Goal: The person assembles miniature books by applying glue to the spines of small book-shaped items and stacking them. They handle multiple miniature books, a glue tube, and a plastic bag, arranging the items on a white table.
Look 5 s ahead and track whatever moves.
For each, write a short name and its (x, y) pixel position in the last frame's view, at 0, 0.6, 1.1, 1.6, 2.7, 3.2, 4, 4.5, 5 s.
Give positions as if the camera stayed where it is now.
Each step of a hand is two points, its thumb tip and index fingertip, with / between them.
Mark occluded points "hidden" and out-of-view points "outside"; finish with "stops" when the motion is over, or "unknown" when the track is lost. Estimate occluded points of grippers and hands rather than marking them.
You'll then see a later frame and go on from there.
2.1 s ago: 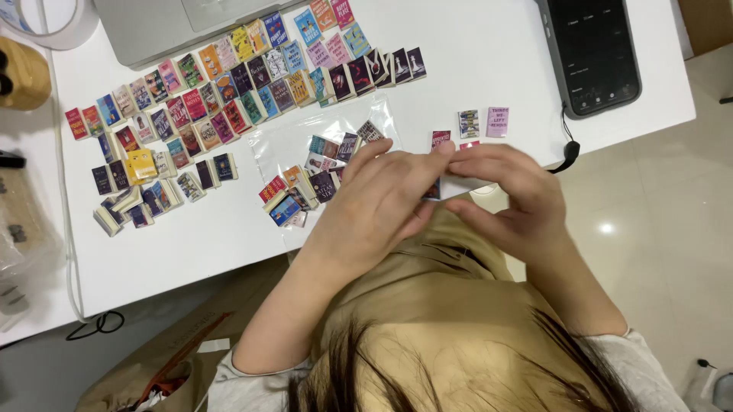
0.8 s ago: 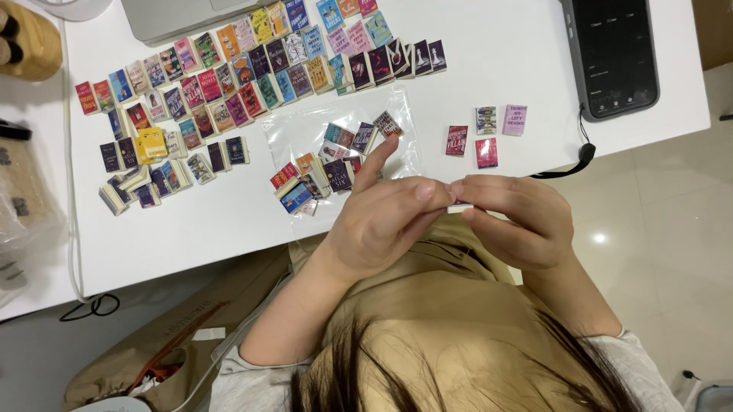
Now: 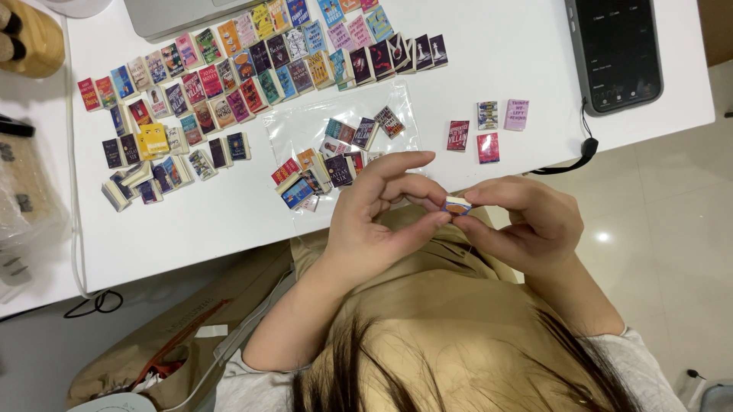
miniature book with purple and orange cover: (457, 206) (450, 208) (444, 209) (399, 219) (111, 226) (110, 223) hidden hidden (122, 222)
miniature book with light blue and orange cover: hidden hidden hidden hidden hidden hidden hidden (297, 154) (290, 203)
left hand: (444, 218)/(429, 158) (444, 209)/(409, 185) (438, 207)/(410, 184) (380, 222)/(373, 202) (94, 236)/(84, 229) (121, 236)/(112, 231) (188, 203)/(140, 177) (187, 192)/(162, 160) (299, 212)/(267, 189)
right hand: (458, 217)/(474, 196) (460, 204)/(461, 194) (449, 199)/(440, 192) (409, 208)/(398, 207) (254, 173)/(249, 152) (257, 167)/(238, 139) (268, 146)/(258, 118) (294, 170)/(287, 138) (299, 221)/(279, 184)

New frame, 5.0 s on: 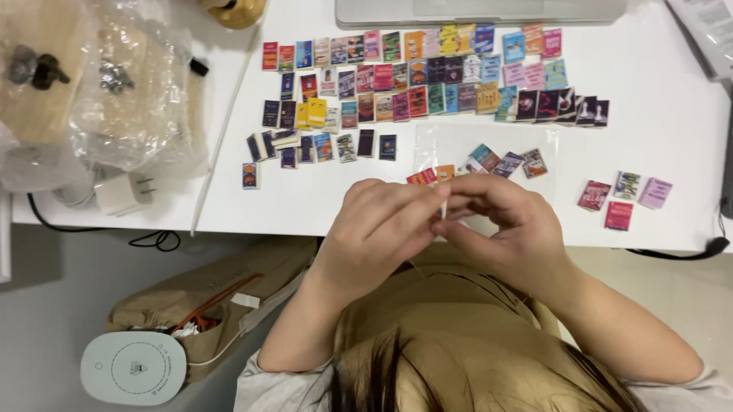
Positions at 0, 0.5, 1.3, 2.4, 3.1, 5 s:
miniature book with light blue and orange cover: (443, 208) (489, 229) (524, 252) (551, 266) (678, 202) (652, 226)
left hand: (437, 218)/(442, 191) (486, 250)/(403, 173) (522, 268)/(473, 180) (546, 270)/(559, 300) (473, 201)/(481, 177) (497, 207)/(509, 178)
right hand: (442, 227)/(440, 189) (494, 238)/(500, 204) (537, 248)/(540, 224) (534, 263)/(558, 251) (677, 206)/(691, 192) (534, 229)/(544, 203)

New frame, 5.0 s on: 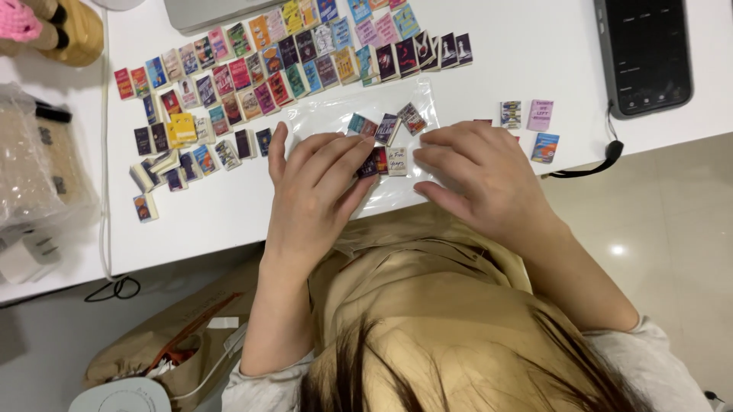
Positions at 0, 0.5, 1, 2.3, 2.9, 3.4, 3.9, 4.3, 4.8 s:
miniature book with light blue and orange cover: (545, 148) (545, 148) (545, 148) (545, 148) (545, 148) (561, 150) (566, 184) (552, 209) (561, 225)
B-7000 glue tube: hidden hidden (618, 4) outside outside outside outside (727, 185) outside
small white glue cap with pin: hidden hidden hidden (619, 222) (565, 112) (535, 51) stops
left hand: (374, 174)/(370, 143) (387, 180)/(389, 153) (487, 181)/(475, 130) (611, 199)/(564, 242) (481, 51)/(495, 52) (562, 155)/(558, 156) (570, 191)/(578, 178) (559, 213)/(575, 199) (552, 219)/(571, 212)

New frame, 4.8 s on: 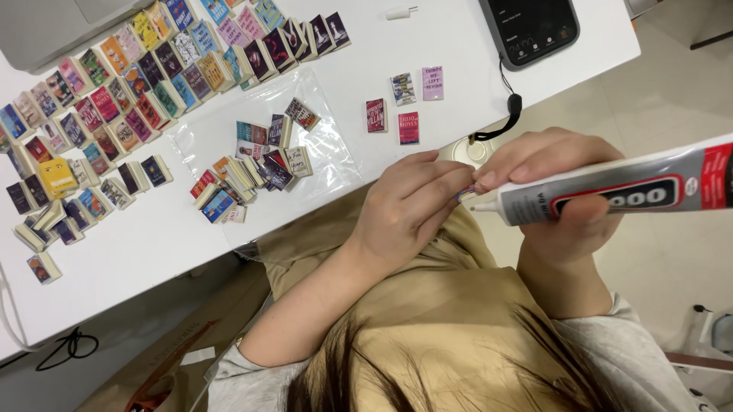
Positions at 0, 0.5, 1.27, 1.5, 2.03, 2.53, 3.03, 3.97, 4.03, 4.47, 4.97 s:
miniature book with light blue and orange cover: (466, 193) (461, 194) (460, 191) (461, 190) (460, 189) (461, 190) (466, 189) (474, 194) (474, 194) (474, 180) (483, 200)
B-7000 glue tube: (619, 189) (607, 181) (601, 166) (601, 166) (598, 166) (598, 166) (602, 130) (630, 114) (642, 111) (693, 138) outside
left hand: (454, 189)/(470, 178) (456, 193)/(465, 182) (457, 191)/(461, 181) (457, 191)/(463, 181) (456, 189)/(462, 179) (456, 190)/(462, 180) (454, 187)/(464, 178) (459, 193)/(483, 173) (456, 194)/(484, 173) (479, 225)/(485, 156) (481, 205)/(479, 179)
right hand: (595, 203)/(521, 180) (559, 193)/(503, 174) (561, 173)/(499, 168) (560, 174)/(499, 168) (557, 171)/(496, 165) (552, 171)/(494, 165) (600, 138)/(518, 148) (652, 108)/(554, 120) (684, 107)/(577, 112) unknown

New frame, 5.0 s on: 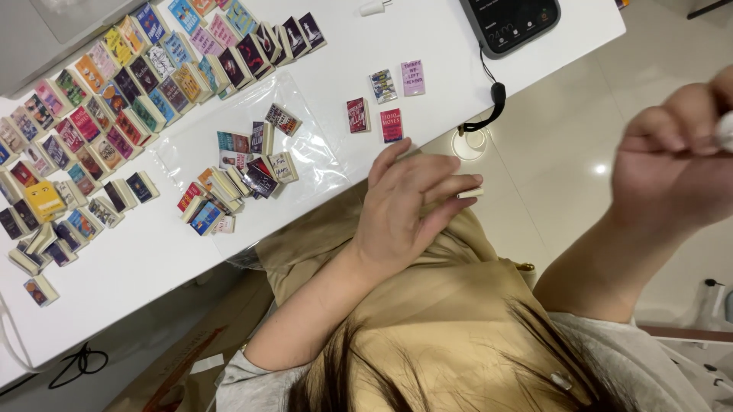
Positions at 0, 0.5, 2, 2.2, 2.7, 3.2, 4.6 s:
miniature book with light blue and orange cover: (470, 191) (476, 200) (460, 205) (461, 205) (459, 207) (460, 205) (478, 205)
B-7000 glue tube: (725, 132) (617, 172) (588, 173) (588, 173) (588, 174) (590, 172) (602, 130)
left hand: (468, 196)/(463, 170) (468, 200)/(468, 199) (459, 196)/(457, 197) (459, 197)/(460, 197) (459, 199)/(460, 199) (460, 199)/(460, 198) (466, 205)/(468, 199)
right hand: outside/(731, 115) (579, 188)/(509, 182) (526, 190)/(479, 181) (528, 187)/(480, 182) (527, 187)/(480, 182) (528, 186)/(481, 182) (597, 128)/(519, 163)

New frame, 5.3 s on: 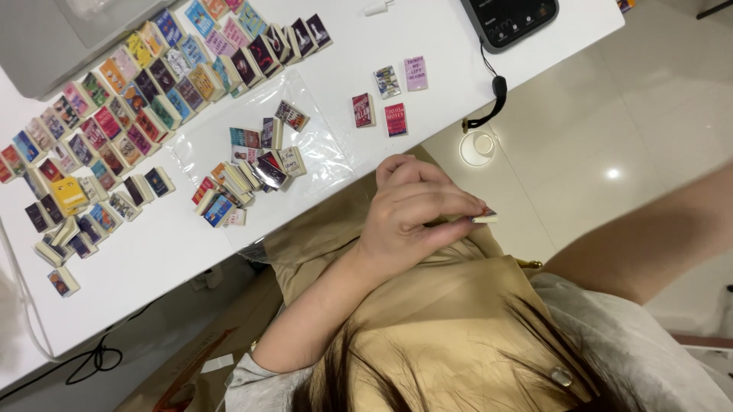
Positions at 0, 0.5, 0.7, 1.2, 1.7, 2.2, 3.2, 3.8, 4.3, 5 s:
miniature book with light blue and orange cover: (484, 217) (454, 78) (439, 34) (431, 26) stops
B-7000 glue tube: hidden hidden hidden outside (705, 95) (623, 105) (571, 121) (603, 136) (577, 132) (574, 116)
small white glue cap with pin: (376, 9) (376, 9) (376, 8) (378, 7) (378, 5) (523, 121) (479, 177) (484, 164) (520, 147) (481, 129)
left hand: (477, 216)/(479, 208) (454, 85)/(456, 76) (429, 29)/(439, 32) (433, 24)/outside (362, 3)/(370, 7) (510, 121)/(515, 107) (477, 188)/(474, 164) (474, 175)/(482, 160) (503, 164)/(510, 168) (482, 176)/(472, 138)

